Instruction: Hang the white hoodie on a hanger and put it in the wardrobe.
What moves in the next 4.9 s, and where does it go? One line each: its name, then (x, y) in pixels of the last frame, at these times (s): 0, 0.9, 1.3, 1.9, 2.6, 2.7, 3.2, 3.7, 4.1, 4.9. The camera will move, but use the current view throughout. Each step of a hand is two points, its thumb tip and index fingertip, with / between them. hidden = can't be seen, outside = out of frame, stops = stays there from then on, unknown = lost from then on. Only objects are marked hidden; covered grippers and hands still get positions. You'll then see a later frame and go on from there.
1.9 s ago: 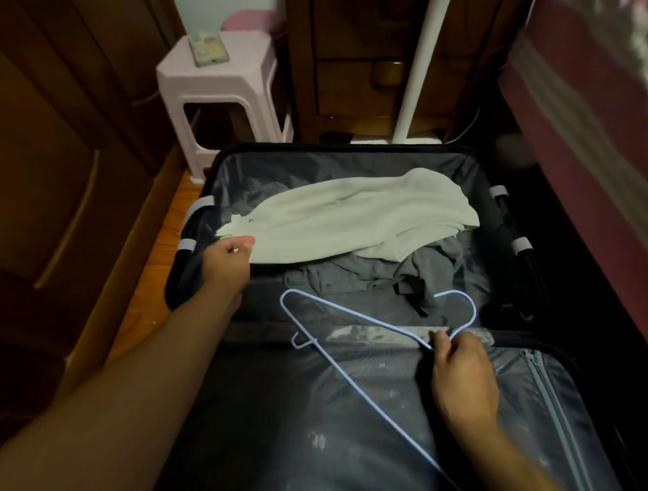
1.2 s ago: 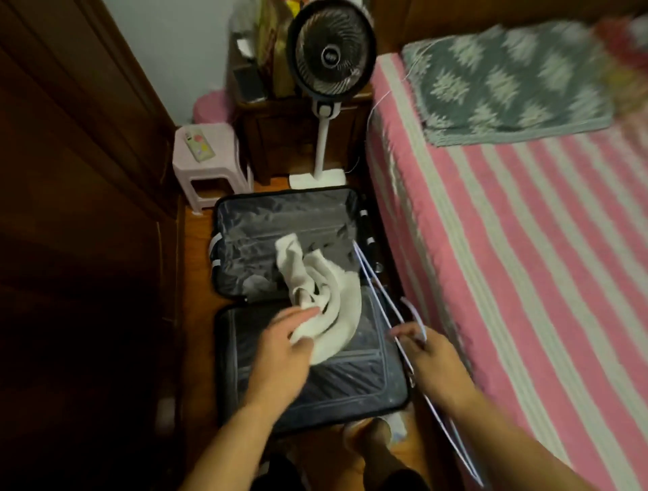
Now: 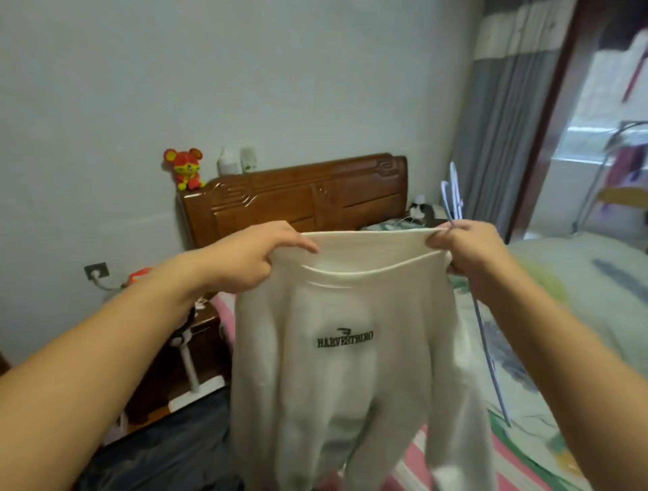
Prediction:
white sweatshirt: (349, 359) outside outside outside outside outside (545, 483) (514, 474) outside outside
light blue hanger: (474, 294) outside outside outside outside outside outside outside (633, 489) (443, 429)
left hand: (257, 261)/(319, 252) (426, 469)/(443, 443) (453, 434)/(440, 423) (467, 482)/(496, 449) outside outside/(591, 481) (469, 394)/(474, 382) (464, 340)/(456, 340) (587, 468)/(545, 452) (407, 417)/(382, 419)
right hand: (426, 245)/(429, 240) outside outside outside outside outside outside outside (633, 448)/(626, 457) outside/(590, 479)

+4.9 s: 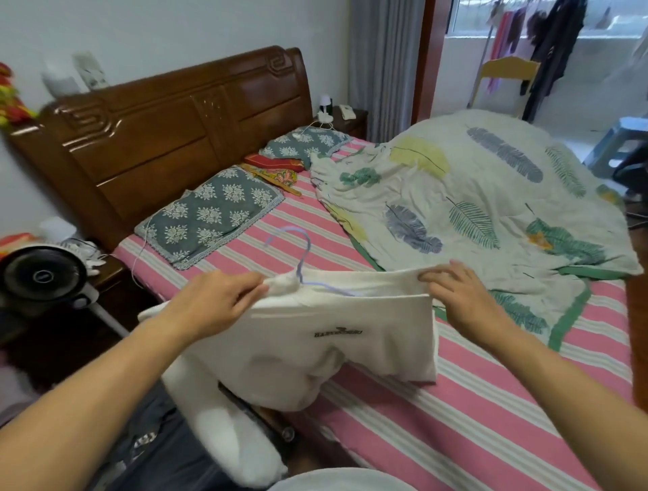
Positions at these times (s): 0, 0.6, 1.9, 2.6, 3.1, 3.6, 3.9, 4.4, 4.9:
white sweatshirt: (294, 349) (292, 316) outside outside hidden hidden hidden hidden hidden
light blue hanger: (304, 286) (274, 196) outside outside hidden hidden hidden hidden hidden
left hand: (266, 285)/(248, 295) (237, 206)/(240, 207) outside unknown
right hand: (452, 294)/(430, 291) (325, 210)/(345, 220) outside outside unknown

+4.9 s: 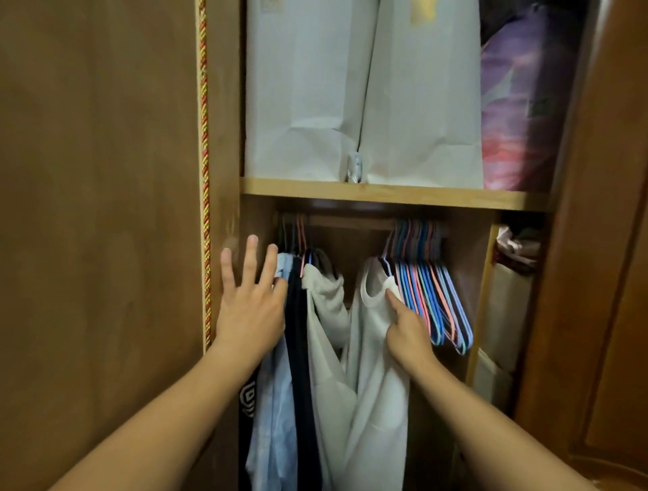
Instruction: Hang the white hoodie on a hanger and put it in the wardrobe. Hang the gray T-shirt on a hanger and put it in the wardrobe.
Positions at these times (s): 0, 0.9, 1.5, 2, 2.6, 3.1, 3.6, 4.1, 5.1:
white sweatshirt: (377, 390) (342, 382) (346, 381) (346, 381) (346, 381) (346, 381) hidden hidden hidden
light blue hanger: (388, 266) (300, 267) (320, 261) (320, 261) (320, 261) hidden hidden hidden hidden
pink hanger: hidden (394, 302) (392, 288) (394, 275) (381, 393) outside hidden hidden hidden
left hand: (269, 311)/(268, 288) (258, 326)/(259, 312) (257, 342)/(253, 329) (256, 345)/(252, 333) (298, 368)/(298, 359) outside outside unknown
right hand: (398, 326)/(391, 289) (298, 301)/(298, 280) (401, 303)/(402, 287) (407, 292)/(406, 287) (401, 445)/(397, 448) unknown

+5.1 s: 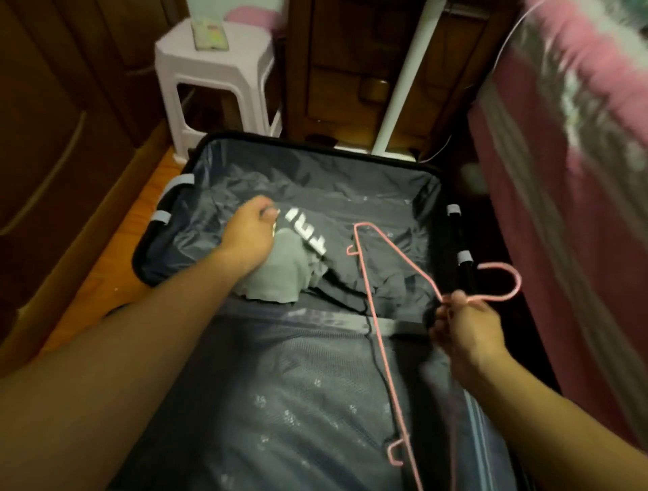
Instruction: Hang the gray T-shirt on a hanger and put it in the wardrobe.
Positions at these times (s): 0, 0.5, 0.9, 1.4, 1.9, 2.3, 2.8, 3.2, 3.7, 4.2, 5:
gray two-tone T-shirt: (304, 261) (278, 363) (287, 362) (342, 369) (394, 234) hidden (371, 317) (377, 334) (394, 310) (366, 324) (416, 321)
pink hanger: (410, 319) (456, 346) (449, 372) (446, 400) (600, 130) hidden (494, 299) (480, 331) (529, 265) (495, 317) (504, 309)
left hand: (270, 211)/(275, 218) (267, 290)/(256, 302) (284, 411)/(314, 380) (363, 222)/(373, 216) outside/(266, 18) unknown
right hand: (453, 294)/(444, 301) (433, 283)/(439, 286) (409, 309)/(412, 310) (372, 332)/(384, 308) (542, 101)/(599, 85) unknown

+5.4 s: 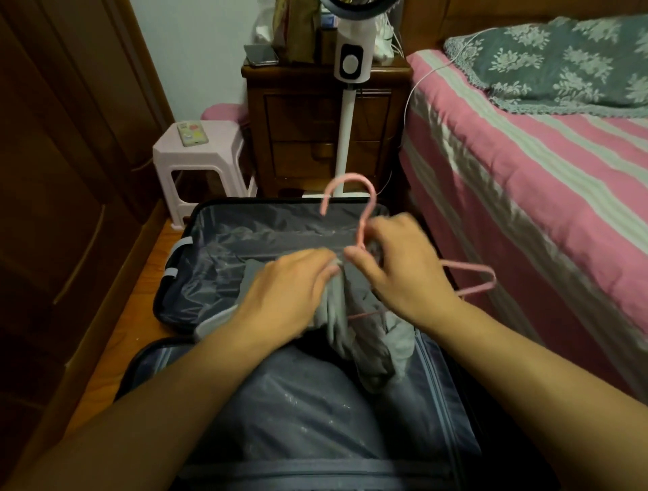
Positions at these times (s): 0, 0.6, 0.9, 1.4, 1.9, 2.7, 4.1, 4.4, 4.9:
gray two-tone T-shirt: (344, 319) (298, 292) (310, 295) (327, 294) (341, 304) outside hidden hidden hidden
pink hanger: (362, 273) (293, 230) (275, 260) (309, 262) (338, 260) hidden hidden hidden hidden
left hand: (336, 264)/(333, 268) (272, 228)/(288, 228) (247, 264)/(258, 250) (283, 264)/(292, 253) (325, 257)/(324, 263) unknown
right hand: (350, 243)/(363, 246) (344, 319)/(357, 330) (407, 244)/(399, 248) (388, 203)/(385, 225) (365, 259)/(376, 266) unknown

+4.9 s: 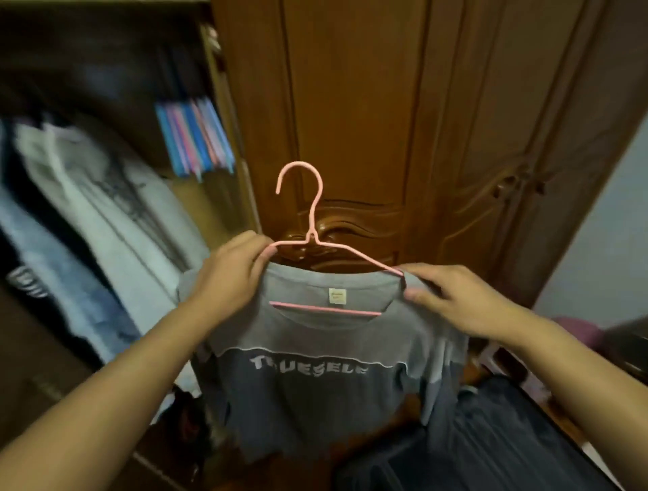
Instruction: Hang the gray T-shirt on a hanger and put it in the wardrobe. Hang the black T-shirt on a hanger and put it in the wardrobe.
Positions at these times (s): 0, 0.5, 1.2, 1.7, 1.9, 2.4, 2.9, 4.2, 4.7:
gray two-tone T-shirt: (319, 364) (258, 338) (221, 261) (204, 235) (212, 240) (178, 258) (176, 260) (176, 260) hidden
pink hanger: (314, 258) (168, 203) (77, 118) (103, 101) (91, 103) (24, 114) (22, 108) hidden hidden
teal hanger: hidden hidden (28, 72) (28, 72) (28, 72) (28, 72) (45, 89) (268, 346) outside
left hand: (271, 246)/(271, 255) (130, 191)/(122, 164) outside outside outside outside outside (240, 352)/(241, 335) outside
right hand: (401, 284)/(388, 275) (273, 224)/(256, 188) (148, 166)/(141, 146) (149, 136)/(143, 118) (138, 138)/(137, 131) (57, 158)/(57, 153) (177, 138)/(171, 119) (317, 393)/(312, 401) outside

